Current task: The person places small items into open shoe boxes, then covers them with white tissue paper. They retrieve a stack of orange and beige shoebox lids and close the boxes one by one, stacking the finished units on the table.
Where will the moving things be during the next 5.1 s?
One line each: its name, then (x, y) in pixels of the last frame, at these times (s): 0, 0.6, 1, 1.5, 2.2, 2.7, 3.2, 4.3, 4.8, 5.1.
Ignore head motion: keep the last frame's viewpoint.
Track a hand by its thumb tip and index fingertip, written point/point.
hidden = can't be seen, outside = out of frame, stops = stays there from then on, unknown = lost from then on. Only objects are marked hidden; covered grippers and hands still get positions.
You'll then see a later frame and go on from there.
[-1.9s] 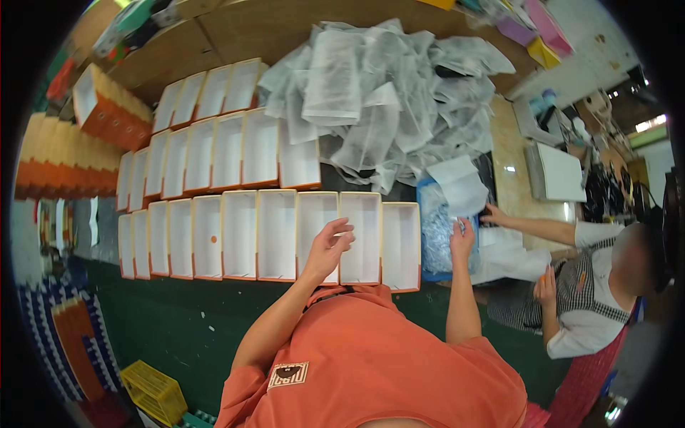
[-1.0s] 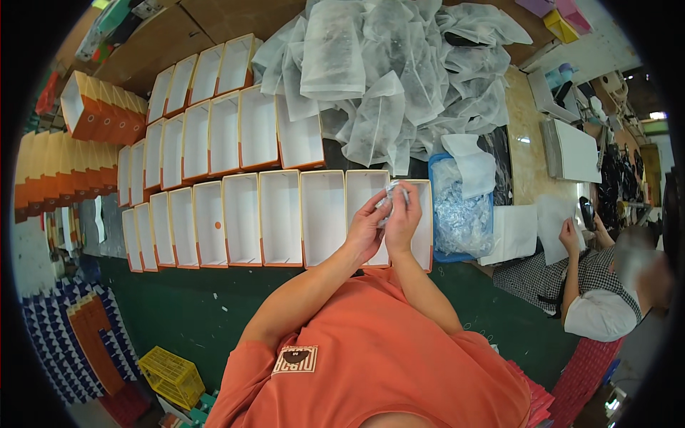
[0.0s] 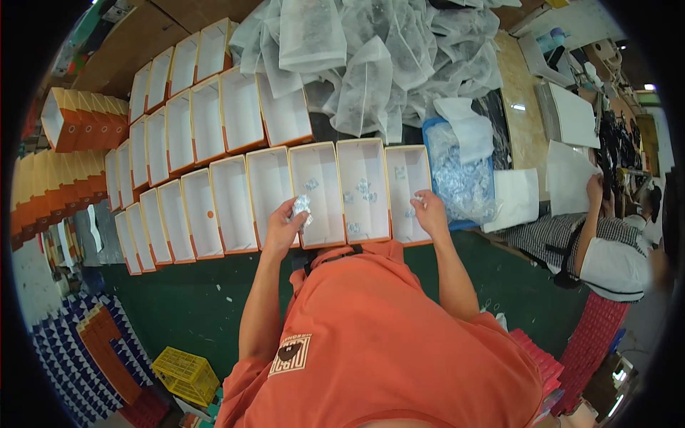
handful of small blue-white sachets: (302, 207) (266, 240) (237, 233) (234, 228) (226, 259) (230, 256) (202, 149) hidden hidden hidden
handful of small blue-white sachets: hidden hidden hidden hidden hidden hidden hidden hidden (495, 179) (363, 167)
left hand: (305, 210)/(303, 202) (267, 238)/(270, 236) (237, 235)/(235, 230) (237, 223)/(238, 220) (224, 252)/(224, 248) (228, 251)/(227, 243) (200, 147)/(202, 141) (185, 164)/(176, 154) (238, 204)/(227, 189) (263, 187)/(266, 168)
right hand: (415, 198)/(418, 193) (321, 196)/(319, 191) (299, 204)/(299, 207) (282, 218)/(295, 191) (369, 200)/(374, 187) (357, 171)/(361, 173) (279, 105)/(276, 108) (443, 181)/(456, 169) (490, 172)/(500, 169) (358, 156)/(359, 144)

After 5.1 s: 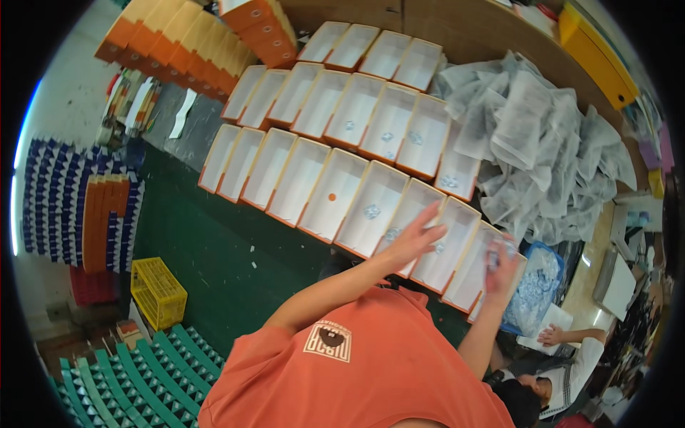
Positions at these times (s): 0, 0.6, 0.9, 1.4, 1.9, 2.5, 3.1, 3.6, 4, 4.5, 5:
handful of small blue-white sachets: (497, 253) (277, 181) (266, 173) (254, 174) (282, 143) (288, 94) (264, 99) (251, 104) hidden hidden hidden
left hand: (442, 224)/(438, 207) (277, 172)/(283, 170) (264, 170)/(268, 170) (258, 171)/(259, 173) (287, 138)/(290, 133) (290, 92)/(293, 90) (269, 96)/(272, 94) (251, 105)/(254, 97) (249, 118)/(247, 107) (281, 184)/(277, 172) (361, 211)/(357, 191)
right hand: (499, 243)/(503, 234) (305, 152)/(312, 148) (311, 155)/(313, 155) (303, 175)/(318, 162) (297, 136)/(304, 130) (328, 165)/(333, 163) (327, 148)/(334, 141) (318, 160)/(323, 149) (385, 200)/(396, 191) (514, 287)/(527, 277) (514, 285)/(523, 274)

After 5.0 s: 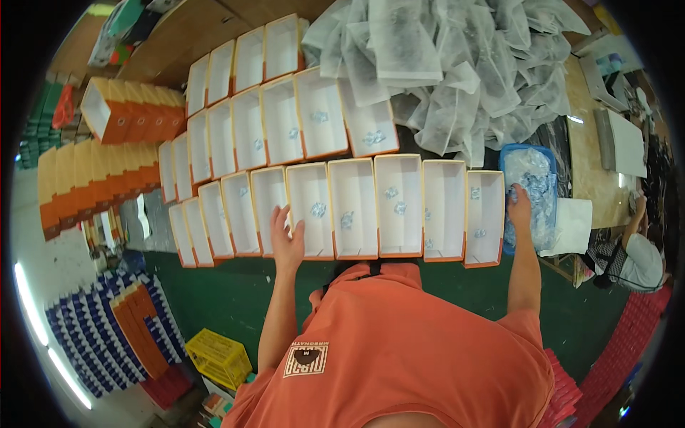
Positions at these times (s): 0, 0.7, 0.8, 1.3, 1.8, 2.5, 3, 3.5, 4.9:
handful of small blue-white sachets: (517, 194) (415, 208) (354, 224) (249, 242) (198, 240) (195, 253) (170, 238) (181, 181) (188, 153)
left hand: (298, 220)/(286, 205) (367, 216)/(366, 192) (324, 214)/(333, 188) (244, 244)/(247, 232) (196, 240)/(197, 234) (188, 246)/(193, 242) (168, 239)/(170, 227) (181, 178)/(184, 175) (183, 148)/(194, 145)
right hand: (510, 199)/(514, 183) (415, 205)/(411, 189) (344, 221)/(340, 210) (246, 224)/(249, 225) (285, 201)/(289, 197) (210, 217)/(210, 217) (177, 231)/(181, 214) (183, 180)/(186, 175) (191, 140)/(193, 138)

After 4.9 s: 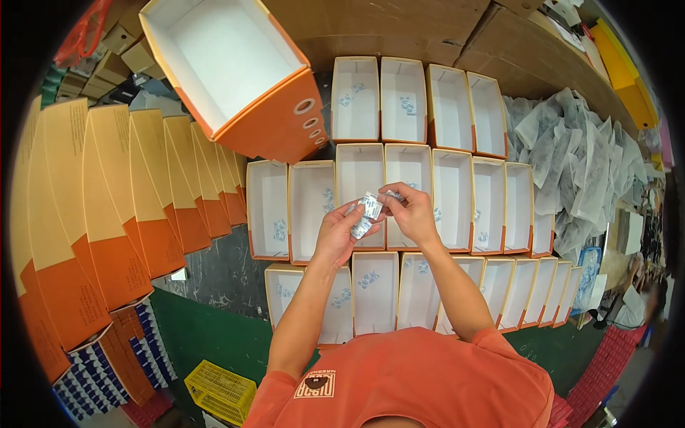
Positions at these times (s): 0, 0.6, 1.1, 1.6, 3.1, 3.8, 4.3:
handful of small blue-white sachets: (366, 214) (379, 222) (378, 276) (465, 321) hidden hidden hidden
shoe in white fabric bag: hidden hidden hidden hidden (589, 237) (554, 284) (560, 284)
shoe in white fabric bag: hidden hidden hidden hidden (600, 213) (560, 291) (569, 280)
left hand: (361, 204)/(369, 200) (381, 208)/(382, 207) (373, 263)/(381, 263) (477, 325)/(483, 322) (591, 250)/(581, 239) (547, 298)/(540, 283) (551, 218)/(542, 210)
right hand: (383, 197)/(380, 193) (397, 214)/(395, 202) (404, 251)/(388, 240) (471, 307)/(463, 308) (594, 223)/(591, 221) (558, 292)/(560, 281) (584, 230)/(584, 220)

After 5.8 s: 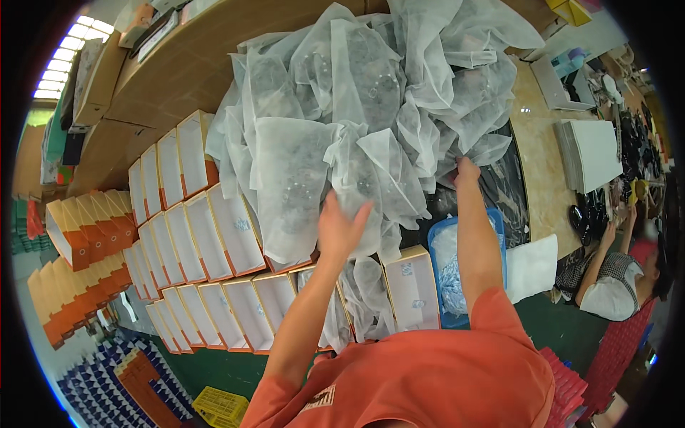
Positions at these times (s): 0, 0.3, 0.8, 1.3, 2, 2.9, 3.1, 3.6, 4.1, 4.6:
shoe in white fabric bag: (353, 177) (343, 215) (404, 296) (406, 293) stops
shoe in white fabric bag: (482, 150) (460, 193) (419, 294) (420, 295) (422, 289) stops
shoe in white fabric bag: (291, 187) (291, 187) (291, 187) (291, 187) (260, 283) (250, 347) (260, 350) (263, 311) (261, 305) (269, 329)
shoe in white fabric bag: hidden hidden hidden (411, 136) (417, 134) (341, 279) (303, 322) (279, 199) stops
shoe in white fabric bag: hidden hidden hidden (422, 58) (422, 58) (422, 58) (422, 58) (422, 58) (426, 87) (355, 260)
left hand: (362, 209)/(341, 193) (348, 216)/(344, 203) (411, 313)/(394, 281) (421, 303)/(425, 280) (262, 293)/(260, 275) (241, 347)/(249, 330) (254, 344)/(255, 331) (253, 317)/(255, 306) (251, 311)/(257, 302) (257, 330)/(267, 317)
right hand: (466, 156)/(469, 158) (472, 204)/(463, 194) (429, 304)/(433, 283) (406, 186)/(415, 172) (411, 161)/(424, 153) (350, 300)/(351, 270) (315, 328)/(310, 303) (413, 102)/(423, 96) (430, 122)/(445, 117) (388, 250)/(373, 238)

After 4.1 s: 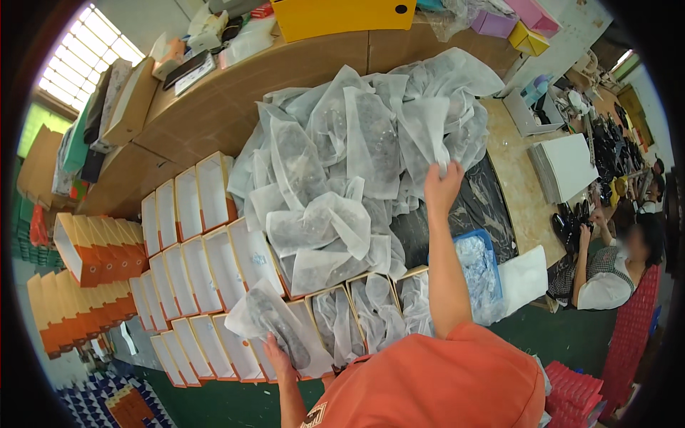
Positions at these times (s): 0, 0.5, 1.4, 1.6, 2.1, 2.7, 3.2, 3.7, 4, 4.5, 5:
shoe in white fabric bag: (278, 327) (285, 352) (288, 335) (287, 343) (300, 335) (301, 343) (301, 343) (301, 343) (301, 343) (301, 343) hidden
shoe in white fabric bag: (316, 223) (316, 223) (316, 223) (316, 223) (316, 223) (307, 235) (256, 384) (265, 328) (261, 335) (261, 340) (260, 344)
shoe in white fabric bag: (425, 137) (375, 272) (349, 184) stops
shoe in white fabric bag: hidden hidden (418, 198) (402, 290) (312, 345) (314, 346) (314, 346) (314, 346) (314, 346) (314, 346) hidden
shoe in white fabric bag: hidden (462, 184) (462, 184) (462, 184) (462, 184) (443, 214) (388, 313) (273, 336) (274, 337) (270, 337) (266, 337)
shoe in white fabric bag: (334, 267) (334, 267) (334, 267) (334, 267) (334, 267) (334, 267) (334, 267) (334, 267) (334, 267) (329, 255) (279, 316)
shoe in white fabric bag: hidden hidden hidden hidden hidden (426, 181) (426, 181) (426, 181) (426, 181) (430, 189) (370, 262)
left hand: (268, 334)/(272, 327) (272, 353)/(282, 342) (276, 339)/(284, 332) (275, 348)/(283, 341) (321, 349)/(304, 335) (347, 276)/(334, 255) (257, 371)/(253, 350) (287, 347)/(263, 339) (271, 331)/(254, 324) (320, 264)/(312, 254) (268, 317)/(281, 310)
right hand: (427, 165)/(438, 160) (399, 268)/(385, 261) (421, 238)/(417, 223) (399, 278)/(393, 259) (330, 328)/(326, 311) (435, 217)/(432, 211) (392, 312)/(382, 306) (293, 372)/(286, 360) (440, 187)/(439, 189) (425, 196)/(425, 193) (374, 282)/(368, 265)

